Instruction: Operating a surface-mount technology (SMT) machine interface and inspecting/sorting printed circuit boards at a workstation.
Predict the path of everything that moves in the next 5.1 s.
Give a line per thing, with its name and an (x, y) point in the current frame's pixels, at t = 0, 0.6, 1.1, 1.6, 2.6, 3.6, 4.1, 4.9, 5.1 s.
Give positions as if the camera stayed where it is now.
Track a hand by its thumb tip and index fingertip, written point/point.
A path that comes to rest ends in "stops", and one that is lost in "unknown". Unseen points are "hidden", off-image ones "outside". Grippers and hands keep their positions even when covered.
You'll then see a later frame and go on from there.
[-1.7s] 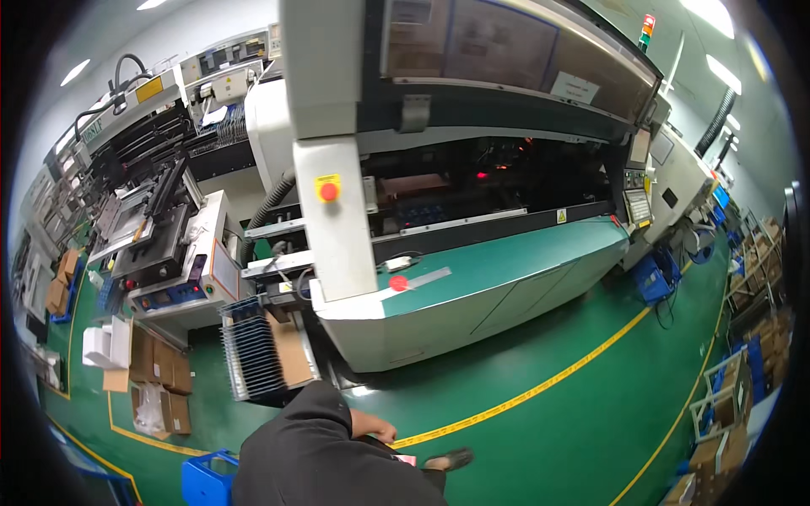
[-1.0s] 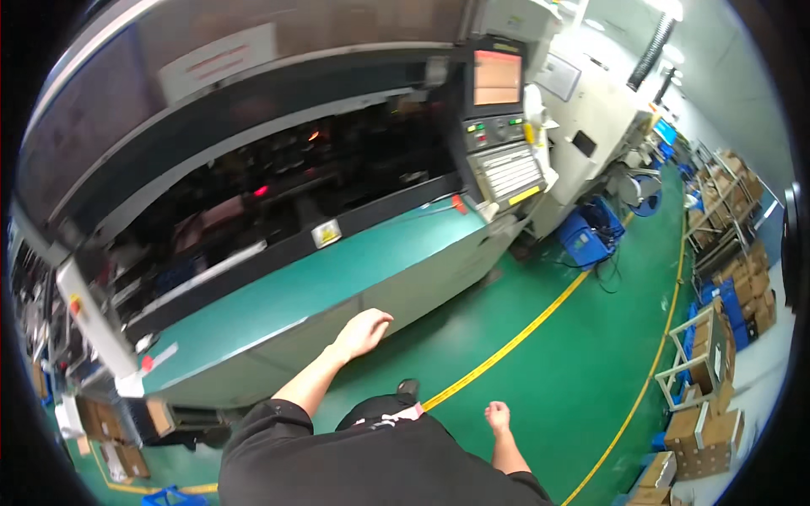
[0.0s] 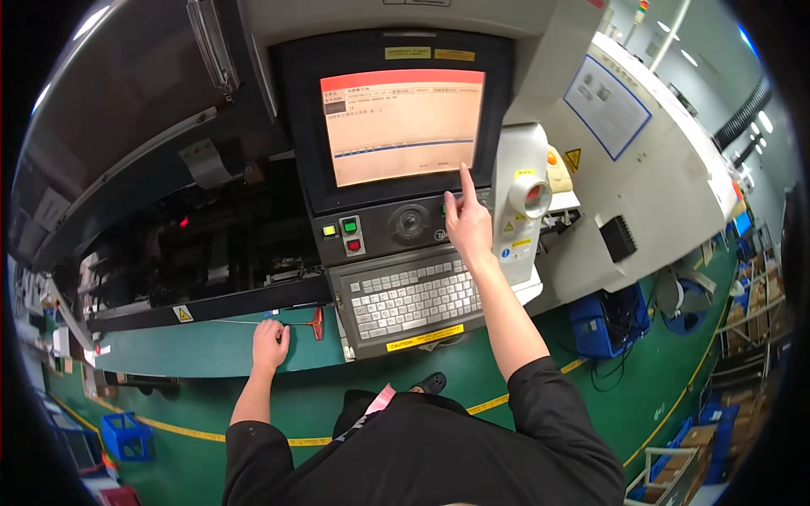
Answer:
right hand: (450, 200)/(465, 169) (414, 231)/(414, 212) (413, 224)/(420, 208) stops

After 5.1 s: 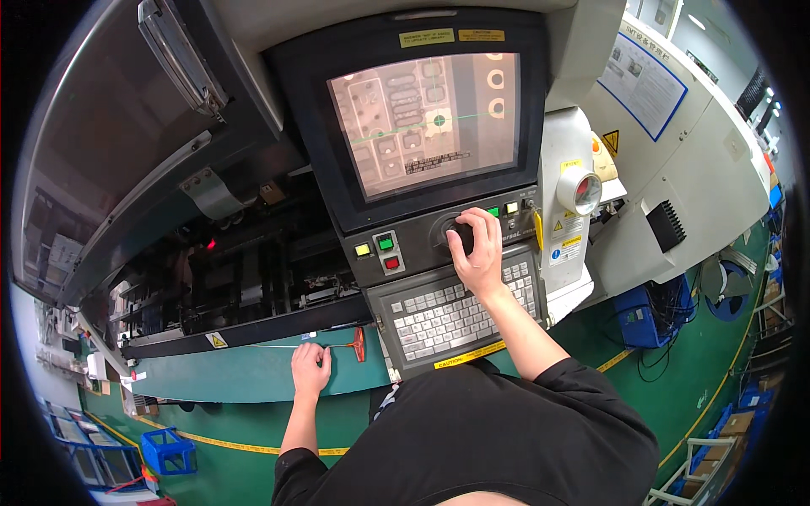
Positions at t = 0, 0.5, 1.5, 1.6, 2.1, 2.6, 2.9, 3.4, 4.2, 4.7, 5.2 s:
right hand: (456, 232)/(464, 220) (455, 233)/(463, 219) (445, 289)/(448, 256) (444, 289)/(448, 256) (397, 254)/(391, 233) (391, 246)/(391, 237) (421, 264)/(422, 237) (607, 271)/(609, 271) (594, 283)/(596, 281) stops

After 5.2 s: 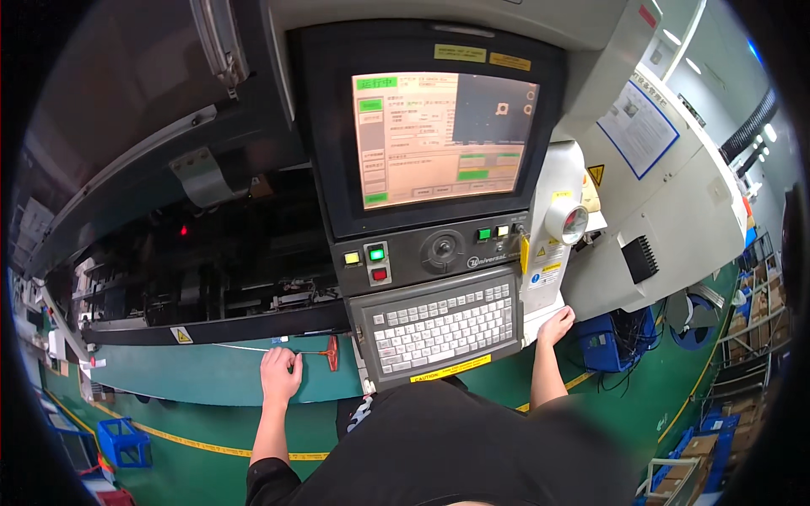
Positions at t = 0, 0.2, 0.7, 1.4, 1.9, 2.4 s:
right hand: (567, 308)/(567, 308) (566, 308)/(567, 307) (565, 307)/(566, 307) (497, 236)/(514, 204) (495, 218)/(510, 187) (494, 220)/(510, 189)

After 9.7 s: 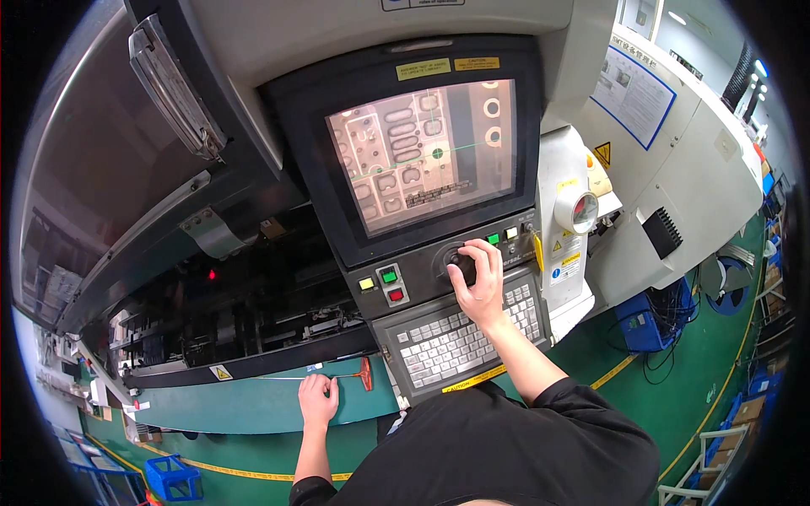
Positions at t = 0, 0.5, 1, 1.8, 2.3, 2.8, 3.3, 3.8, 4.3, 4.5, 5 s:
right hand: (458, 266)/(464, 252) (458, 265)/(462, 252) (458, 264)/(462, 252) (461, 301)/(463, 275) (415, 292)/(409, 265) (405, 268)/(402, 263) (421, 347)/(419, 336) (394, 489)/(394, 478) outside/(466, 501) (424, 497)/(431, 496) (252, 487)/(256, 482)

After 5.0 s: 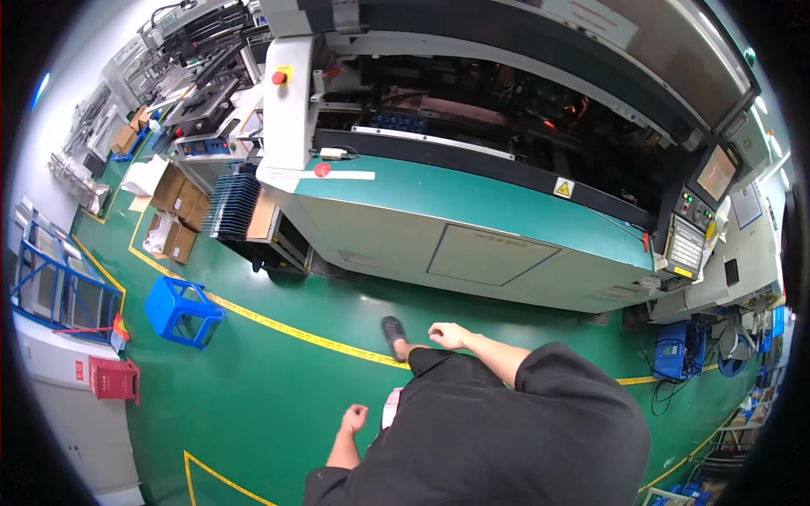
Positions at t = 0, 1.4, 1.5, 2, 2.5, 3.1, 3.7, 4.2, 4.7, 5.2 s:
blue printed circuit board panel: hidden (159, 134) (159, 134) (159, 134) (159, 134) (159, 134) (159, 134) (159, 134) (159, 133) (184, 165)
left hand: (365, 408)/(363, 409) (186, 304)/(188, 303) (187, 302)/(190, 299) (197, 292)/(201, 286) (202, 236)/(208, 235) (196, 220)/(201, 225) (192, 194)/(196, 195) (170, 151)/(172, 149) (155, 146)/(156, 141) (174, 173)/(176, 169)
right hand: (431, 337)/(432, 334) (196, 258)/(200, 260) (190, 250)/(193, 251) (194, 223)/(197, 225) (203, 193)/(205, 195) (204, 182)/(206, 181) (225, 146)/(232, 141) (220, 166)/(223, 167) (215, 174)/(217, 173) (191, 163)/(191, 164)

